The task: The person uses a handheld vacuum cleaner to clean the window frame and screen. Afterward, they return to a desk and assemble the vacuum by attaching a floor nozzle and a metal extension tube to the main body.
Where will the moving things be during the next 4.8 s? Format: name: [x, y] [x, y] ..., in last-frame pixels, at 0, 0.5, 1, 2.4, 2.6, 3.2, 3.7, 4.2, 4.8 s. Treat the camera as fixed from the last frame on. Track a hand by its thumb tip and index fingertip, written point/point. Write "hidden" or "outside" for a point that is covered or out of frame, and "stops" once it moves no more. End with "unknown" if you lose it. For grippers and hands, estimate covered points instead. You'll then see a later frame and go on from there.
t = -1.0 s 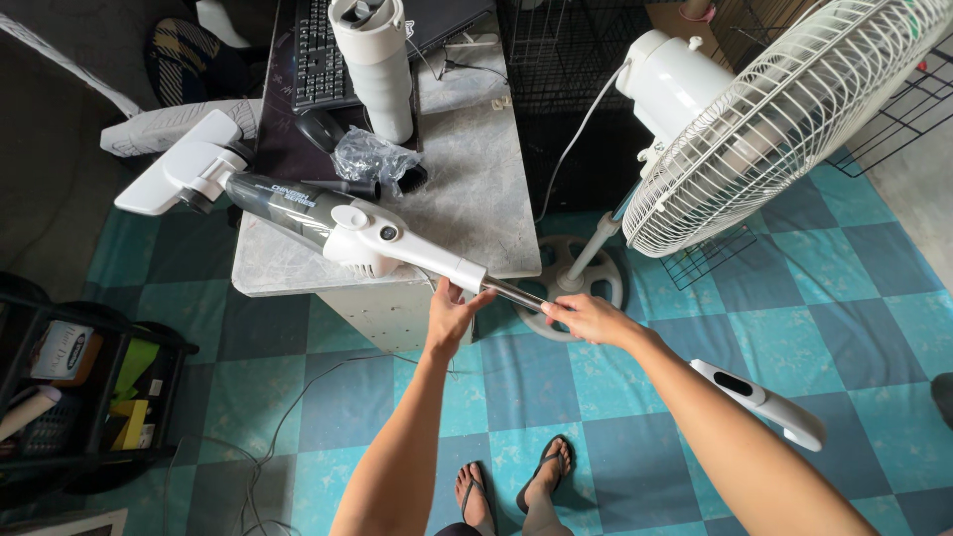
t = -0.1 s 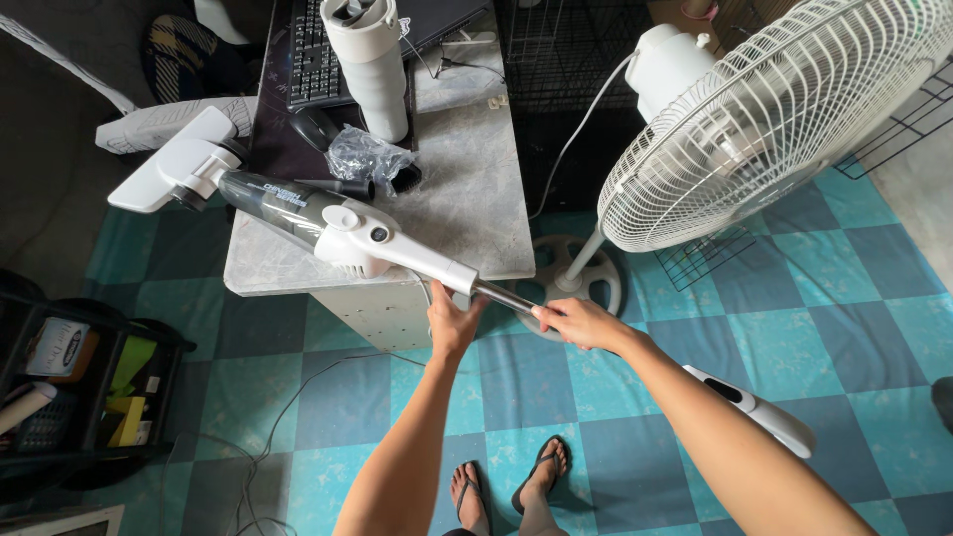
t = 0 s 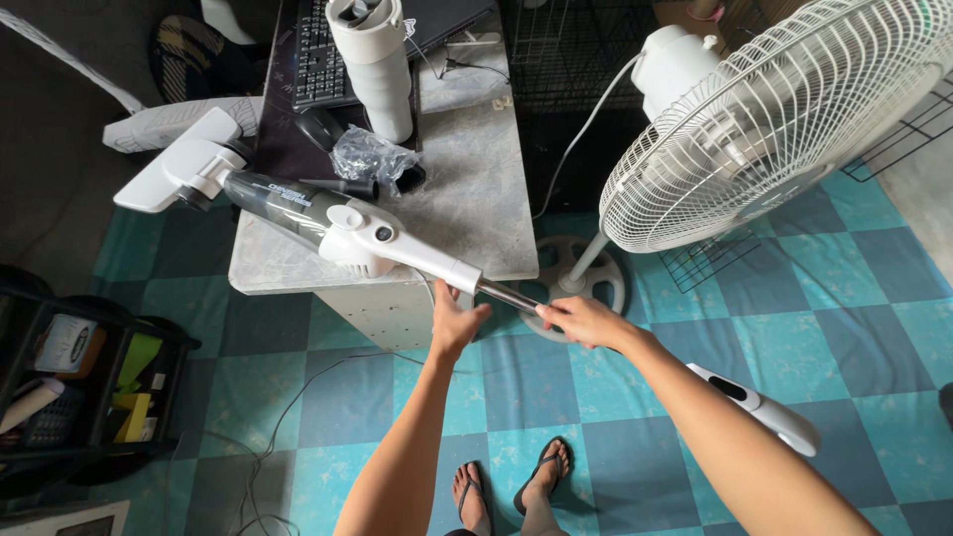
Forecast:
white stick vacuum cleaner: [408, 249] [404, 239] [443, 213] [432, 201] stops
white pedestal fan: [752, 137] [752, 137] [752, 137] [736, 119] [741, 118] [727, 106] [736, 91] [744, 58] [624, 71]
left hand: [486, 306]/[457, 276] [427, 236]/[418, 242] [468, 215]/[449, 221] [564, 64]/[564, 67] [601, 31]/[600, 34] [646, 2]/[638, 11] outside outside [240, 149]/[251, 145]
right hand: [538, 310]/[549, 331] [519, 297]/[528, 295] [571, 259]/[574, 249] [692, 90]/outside [712, 73]/outside [700, 59]/outside [715, 43]/outside [674, 2]/outside [346, 132]/[336, 101]

